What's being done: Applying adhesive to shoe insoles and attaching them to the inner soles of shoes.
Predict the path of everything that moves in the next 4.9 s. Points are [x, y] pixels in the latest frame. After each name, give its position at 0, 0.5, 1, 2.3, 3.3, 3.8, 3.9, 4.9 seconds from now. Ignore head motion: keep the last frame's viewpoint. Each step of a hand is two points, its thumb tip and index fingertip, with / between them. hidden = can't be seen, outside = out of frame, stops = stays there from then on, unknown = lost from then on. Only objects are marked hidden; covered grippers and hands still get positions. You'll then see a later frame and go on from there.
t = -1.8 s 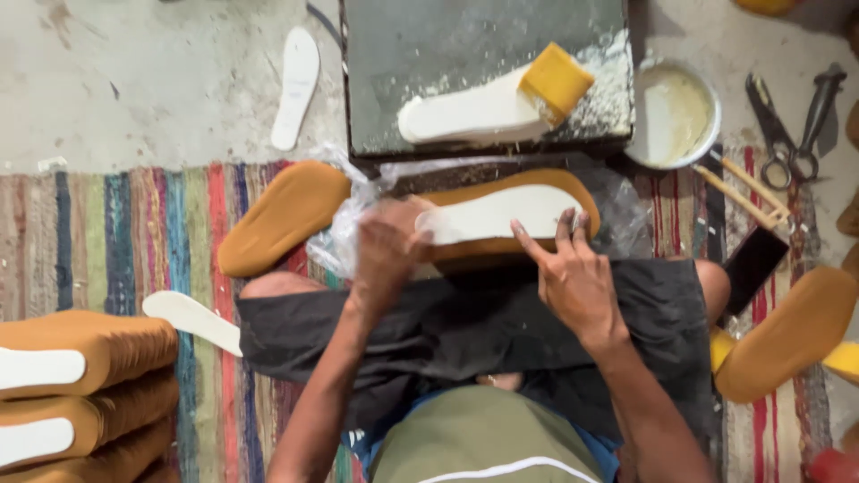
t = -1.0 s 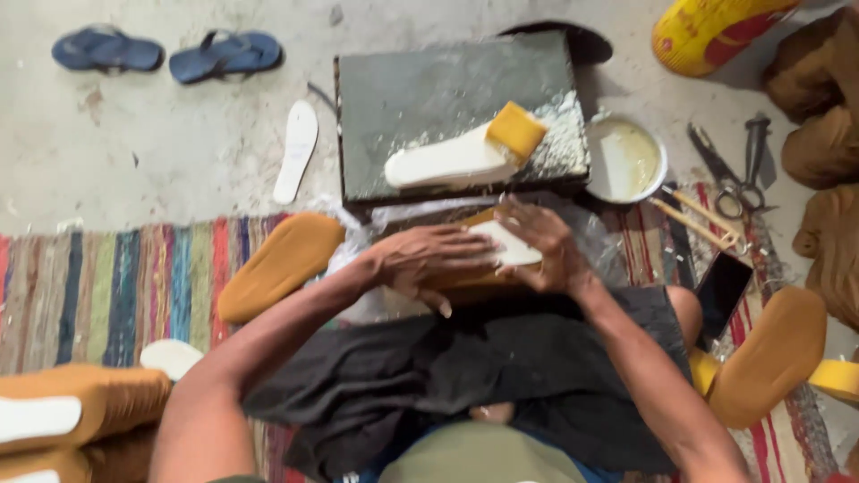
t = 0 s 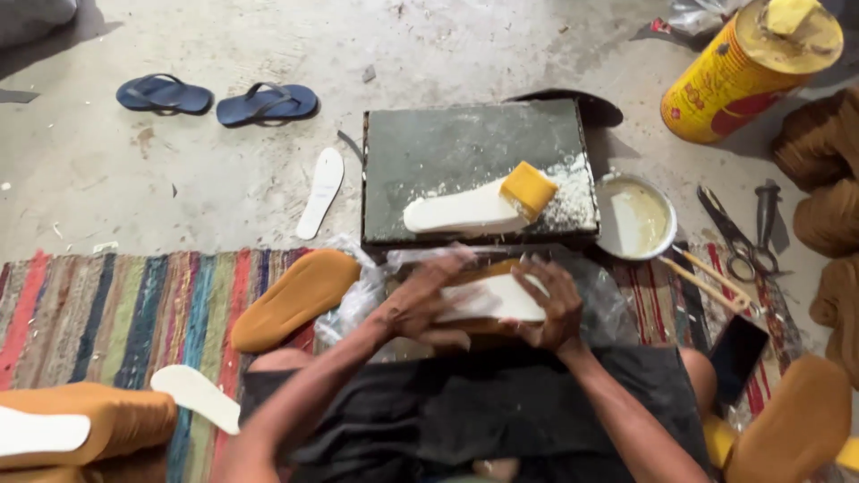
stack of tan soles topped with a white insole: [483, 301] [491, 276] [499, 273] [517, 263] [231, 311] [107, 345] [94, 355] [88, 354]
left hand: [468, 352]/[488, 294] [391, 266]/[409, 274] [397, 249]/[425, 269] [425, 285]/[435, 269] [266, 380]/[262, 356] [193, 355]/[184, 369] [171, 358]/[170, 375] [177, 340]/[212, 360]
right hand: [503, 320]/[520, 271] [576, 284]/[564, 279] [583, 309]/[568, 305] [591, 252]/[584, 247] [239, 179]/[251, 218] [18, 267]/[35, 288] [11, 284]/[34, 308] [106, 363]/[105, 351]

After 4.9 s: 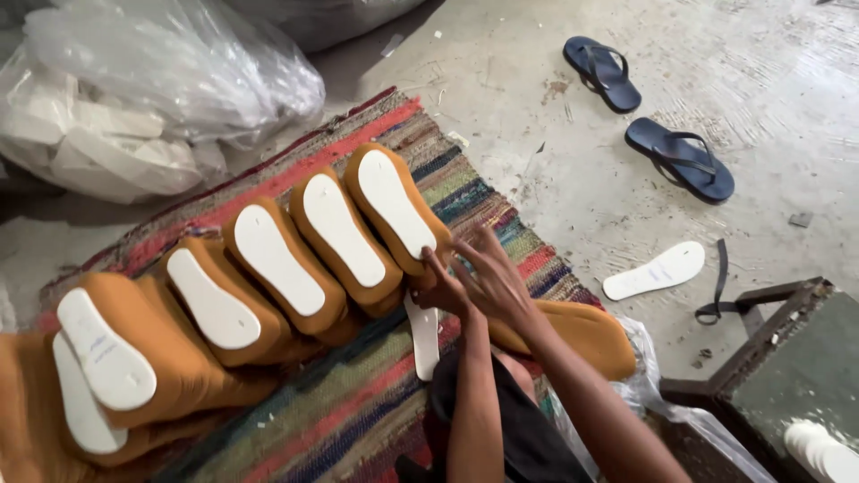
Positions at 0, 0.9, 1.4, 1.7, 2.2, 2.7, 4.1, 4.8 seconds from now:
white insole: [423, 333] [423, 333] [448, 324] [431, 303] [422, 303] outside outside outside
tan fabric sole piece: [570, 337] [570, 337] [570, 337] [570, 337] [570, 337] [570, 337] [560, 331] [609, 348]
left hand: [435, 258]/[422, 287] [506, 284]/[508, 277] [457, 310]/[424, 307] [436, 308]/[399, 297] [430, 311]/[398, 308] [804, 372]/[825, 310] [569, 315]/[561, 300] [592, 339]/[602, 333]
right hand: [458, 260]/[455, 246] [524, 364]/[538, 350] outside outside outside outside outside outside

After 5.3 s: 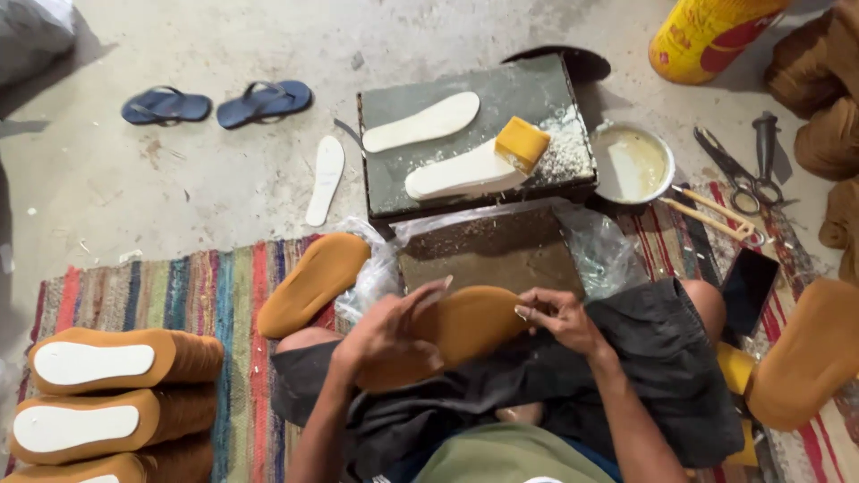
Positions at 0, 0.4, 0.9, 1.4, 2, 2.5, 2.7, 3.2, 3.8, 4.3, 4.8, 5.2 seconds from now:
tan fabric sole piece: [443, 335] [488, 288] [482, 249] [479, 267] stops
yellow sponge: [522, 144] [522, 144] [522, 144] [522, 144] [604, 174] [621, 154] [606, 167] [448, 163] [546, 134] [408, 231] [499, 184] [494, 140]
white insole: [467, 170] [467, 170] [467, 170] [467, 170] [467, 170] [467, 170] [467, 170] [467, 170] [467, 170] [467, 170] [467, 170] [410, 163]
left hand: [427, 348]/[439, 302] [423, 308]/[423, 291] [408, 266]/[405, 251] [397, 269]/[391, 259] [415, 208]/[406, 198] [413, 207]/[414, 188] [402, 204]/[411, 194] [404, 201]/[412, 192] [418, 187]/[425, 188] [487, 151]/[507, 125] [407, 208]/[411, 197] [351, 184]/[353, 172]
right hand: [520, 317]/[516, 310] [545, 283]/[550, 272] [540, 247]/[543, 234] [539, 249]/[552, 240] [610, 179]/[617, 165] [616, 174]/[630, 156] [613, 176]/[610, 164] [467, 177]/[457, 158] [532, 147]/[533, 134] [404, 242]/[399, 226] [497, 204]/[484, 185] [501, 165]/[513, 138]

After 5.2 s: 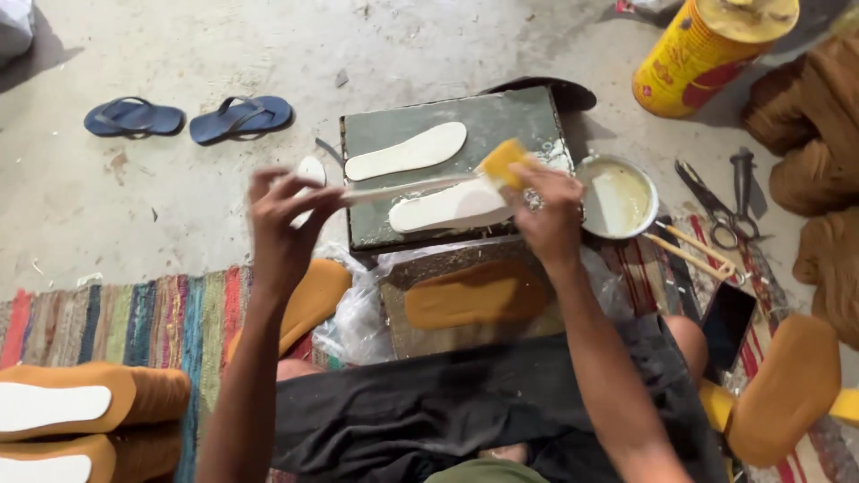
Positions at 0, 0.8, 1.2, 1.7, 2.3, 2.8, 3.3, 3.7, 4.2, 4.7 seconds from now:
yellow sponge: [505, 165] [494, 181] stops
white insole: [416, 188] [494, 280] [481, 283] [474, 293] [474, 294] [472, 293] [456, 290] [456, 290] [456, 290] hidden
tan fabric sole piece: [298, 307] [298, 307] [298, 307] [298, 307] [298, 307] [298, 307] [299, 305] [296, 309] [421, 360] [485, 285]
left hand: [353, 213]/[356, 201] [418, 307]/[394, 272] [412, 298]/[389, 275] [425, 302]/[404, 276] [426, 305]/[405, 285] [436, 318]/[443, 292] [296, 291]/[285, 287] [289, 293]/[288, 284] [404, 360]/[407, 318] [417, 290]/[414, 274]
right hand: [511, 193]/[526, 166] [557, 283]/[570, 266] [534, 282]/[545, 266] [524, 294]/[524, 291] [511, 319]/[484, 295] [508, 321]/[483, 295] [524, 316]/[529, 315] [517, 335]/[519, 325] [479, 336]/[482, 313] [543, 280]/[545, 269]

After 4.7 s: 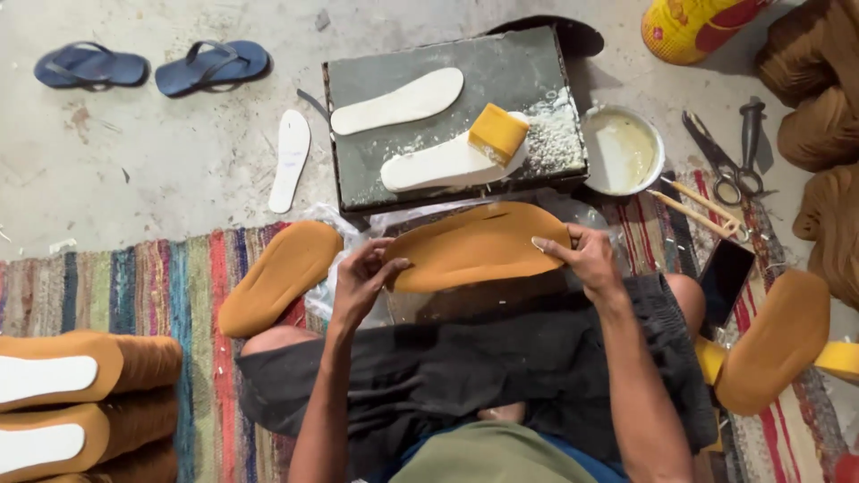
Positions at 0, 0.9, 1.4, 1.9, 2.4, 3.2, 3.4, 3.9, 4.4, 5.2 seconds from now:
white insole: [399, 103] [399, 103] [394, 111] [380, 99] [482, 139] [477, 138] [469, 141] [452, 153] stops
yellow sponge: [497, 134] [497, 134] [497, 129] [635, 247] [631, 237] [641, 129] [648, 131] [612, 137] [548, 105] [450, 143]
left hand: [403, 254]/[399, 237] [389, 265]/[378, 254] [371, 140]/[359, 98] [367, 132]/[346, 96] [434, 182]/[432, 160] [448, 147]/[446, 100] [508, 179]/[492, 64] [435, 187]/[430, 127] [381, 181]/[395, 180] [459, 104]/[491, 87]
right hand: [538, 239]/[540, 227] [526, 248]/[545, 244] [494, 137]/[505, 98] [668, 250]/[655, 230] [657, 251]/[652, 227] [636, 149]/[652, 124] [639, 144]/[662, 122] [607, 147]/[623, 122] [527, 126]/[524, 106] [446, 166]/[449, 133]

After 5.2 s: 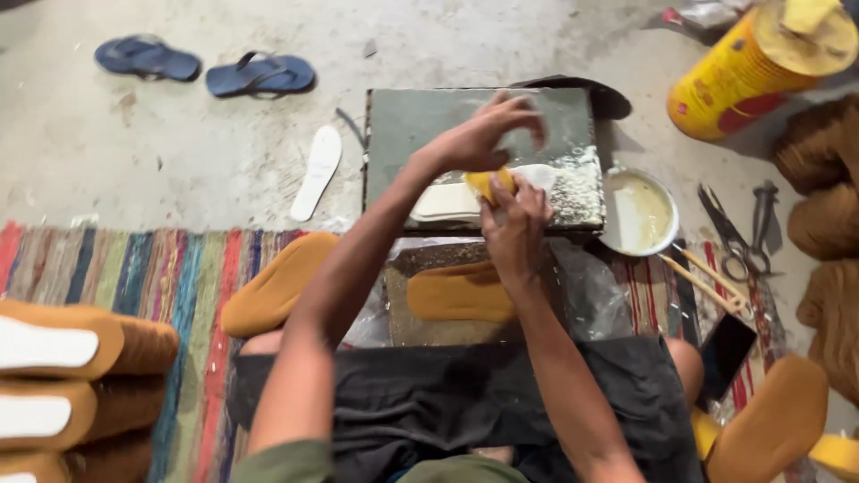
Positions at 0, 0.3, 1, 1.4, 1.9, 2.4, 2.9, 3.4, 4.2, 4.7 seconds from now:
white insole: [476, 195] [476, 195] [476, 195] [492, 189] [499, 192] [509, 186] [513, 80] [433, 198] [497, 273] [490, 289]
yellow sponge: [490, 184] [458, 175] [525, 208] [547, 200] [558, 202] [473, 254] [533, 163] [509, 179] stops
left hand: [501, 149]/[534, 139] [538, 178]/[568, 162] [404, 209]/[423, 200] [431, 223]/[430, 185] [445, 201]/[446, 201] [490, 150]/[487, 142] [426, 65]/[416, 54] [347, 220]/[345, 205] [420, 290]/[392, 260] [425, 297]/[396, 273]
right hand: [479, 204]/[488, 174] [471, 220]/[479, 199] [522, 225]/[506, 209] [544, 225]/[547, 194] [552, 220]/[554, 194] [489, 253]/[497, 208] [520, 188]/[539, 165] [534, 174]/[540, 142] [560, 283]/[575, 266] [545, 289]/[563, 273]

